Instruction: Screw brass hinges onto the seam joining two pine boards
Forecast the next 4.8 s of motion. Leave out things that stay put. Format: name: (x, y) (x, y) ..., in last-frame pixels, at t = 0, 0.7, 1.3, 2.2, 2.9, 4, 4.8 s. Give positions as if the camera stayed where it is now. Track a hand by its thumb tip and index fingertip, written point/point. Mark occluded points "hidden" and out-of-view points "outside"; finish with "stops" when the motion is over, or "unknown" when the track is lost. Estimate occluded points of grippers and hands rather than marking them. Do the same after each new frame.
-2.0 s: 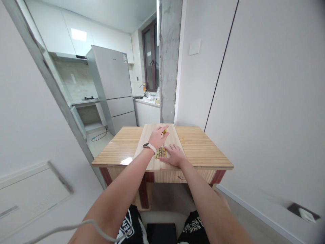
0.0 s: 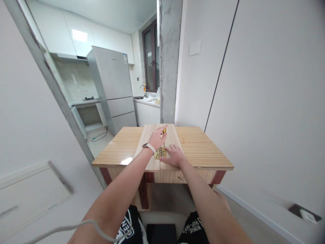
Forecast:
yellow-handled screwdriver: (165, 134) (162, 131) (142, 151) (144, 148) hidden (154, 135) (155, 136)
left hand: (166, 133)/(168, 125) (164, 131)/(165, 124) (164, 146)/(165, 144) (165, 144)/(164, 144) (151, 141)/(149, 142) (154, 127)/(152, 131) (156, 127)/(153, 133)

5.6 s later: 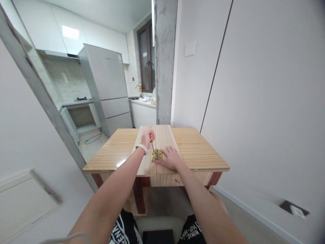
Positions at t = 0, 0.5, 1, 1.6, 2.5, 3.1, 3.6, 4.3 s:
left hand: (153, 130)/(150, 136) (155, 131)/(151, 136) (159, 134)/(154, 138) (157, 132)/(153, 136) (154, 130)/(157, 134) (152, 135)/(155, 131) (152, 135)/(155, 133) (152, 136)/(152, 129)

